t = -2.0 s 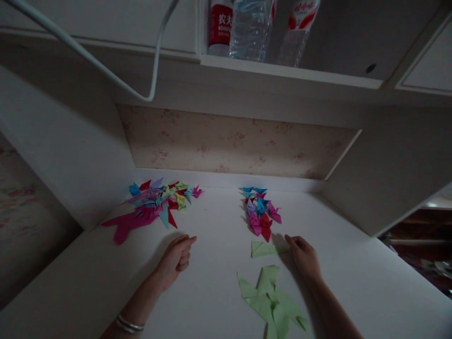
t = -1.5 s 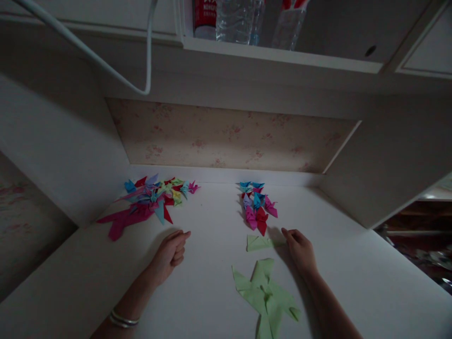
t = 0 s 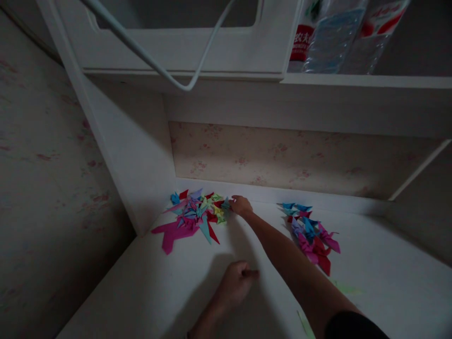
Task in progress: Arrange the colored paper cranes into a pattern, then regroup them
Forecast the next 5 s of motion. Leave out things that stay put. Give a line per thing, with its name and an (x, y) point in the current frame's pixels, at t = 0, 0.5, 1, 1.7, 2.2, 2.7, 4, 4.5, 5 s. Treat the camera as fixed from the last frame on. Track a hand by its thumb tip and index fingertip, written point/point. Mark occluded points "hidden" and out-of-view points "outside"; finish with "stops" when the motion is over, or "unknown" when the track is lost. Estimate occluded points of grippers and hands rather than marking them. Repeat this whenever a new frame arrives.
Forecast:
magenta paper crane: (242, 203) (242, 202) (266, 230) (273, 277) (266, 270) (270, 280) (274, 280) (322, 260) (354, 266)
left hand: (257, 272)/(246, 278) (256, 270)/(246, 277) (258, 270)/(245, 277) (268, 291)/(266, 270) (265, 282)/(262, 269) (267, 284)/(267, 280) (275, 284)/(268, 286) (271, 289)/(263, 276) (267, 280)/(262, 275)
right hand: (229, 200)/(231, 199) (240, 197)/(243, 199) (273, 224)/(276, 222) (276, 275)/(274, 254) (276, 274)/(272, 278) (274, 294)/(264, 272) (275, 291)/(271, 283) (330, 272)/(323, 275) (363, 265)/(353, 265)

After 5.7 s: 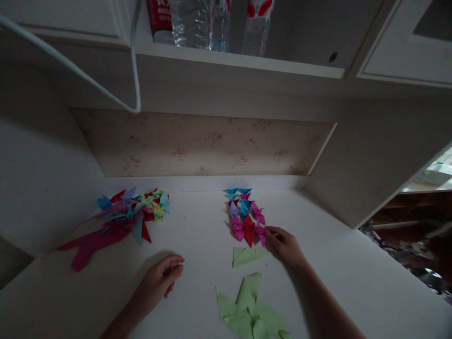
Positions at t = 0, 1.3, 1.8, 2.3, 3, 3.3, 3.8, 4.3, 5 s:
light blue paper crane: hidden hidden hidden (139, 230) (174, 235) (175, 241) (179, 242) (180, 240) (208, 224)
left hand: (183, 265)/(184, 264) (131, 212)/(127, 221) (130, 207)/(127, 216) (151, 220)/(147, 219) (176, 224)/(177, 226) (181, 230)/(181, 233) (168, 244)/(165, 234) (178, 244)/(177, 244) (208, 225)/(207, 228)
right hand: (268, 233)/(265, 230) (277, 229)/(275, 228) stops

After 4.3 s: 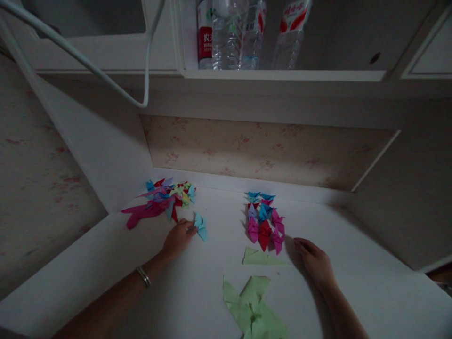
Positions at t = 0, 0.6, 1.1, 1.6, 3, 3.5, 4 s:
light blue paper crane: (200, 226) (225, 217) (294, 212) (294, 222) (290, 228) stops
left hand: (197, 228)/(197, 229) (224, 217)/(223, 220) (290, 211)/(287, 214) (292, 218)/(290, 219) (204, 237)/(205, 239) (193, 245)/(196, 247) (192, 244)/(196, 247)
right hand: (297, 242)/(294, 241) (296, 242)/(292, 240) (308, 238)/(302, 235) (316, 237)/(309, 234) (311, 240)/(309, 239) (297, 227)/(295, 231) (183, 207)/(189, 203)

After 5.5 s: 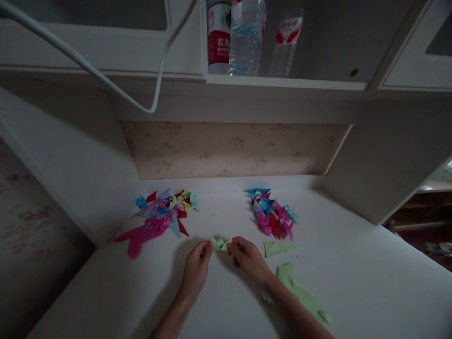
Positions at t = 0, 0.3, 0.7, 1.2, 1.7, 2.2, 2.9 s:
light green paper crane: (220, 245) (225, 241) (228, 245) (227, 246) (228, 245) (232, 240) (228, 248)
left hand: (214, 242)/(215, 246) (220, 245)/(221, 248) (222, 247)/(221, 248) (222, 248)/(222, 252) (222, 247)/(222, 250) (221, 247)/(221, 253) (223, 251)/(223, 258)
right hand: (229, 243)/(230, 253) (234, 238)/(235, 247) (237, 241)/(239, 251) (236, 240)/(237, 249) (237, 241)/(238, 250) (241, 239)/(242, 250) (236, 242)/(238, 253)

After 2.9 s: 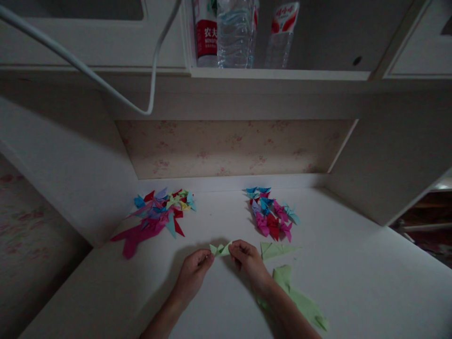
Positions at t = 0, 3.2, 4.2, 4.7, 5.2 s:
light green paper crane: (220, 250) (276, 190) stops
light pink paper crane: hidden (158, 216) (168, 216) (173, 214) (237, 242)
left hand: (216, 253)/(216, 260) (200, 246)/(202, 251) (162, 222)/(159, 224) (167, 217)/(167, 218) (226, 242)/(226, 247)

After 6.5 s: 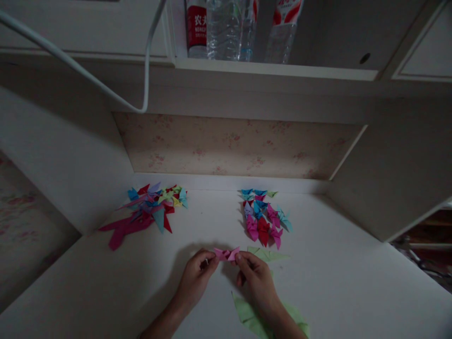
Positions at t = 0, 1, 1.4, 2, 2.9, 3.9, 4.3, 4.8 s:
light pink paper crane: (227, 254) (233, 253) (248, 212) (277, 197) (276, 199) (268, 200) stops
left hand: (219, 256)/(220, 262) (227, 249)/(226, 245) (243, 208)/(246, 209) (270, 195)/(273, 194) (274, 196)/(272, 197) (184, 243)/(186, 246) (183, 241)/(183, 248) (177, 233)/(180, 242)
right hand: (237, 254)/(232, 262) (243, 253)/(236, 259) (252, 245)/(245, 245) (236, 251)/(230, 256) (232, 256)/(225, 259) (218, 257)/(220, 261) (173, 217)/(174, 212) (176, 212)/(176, 216)

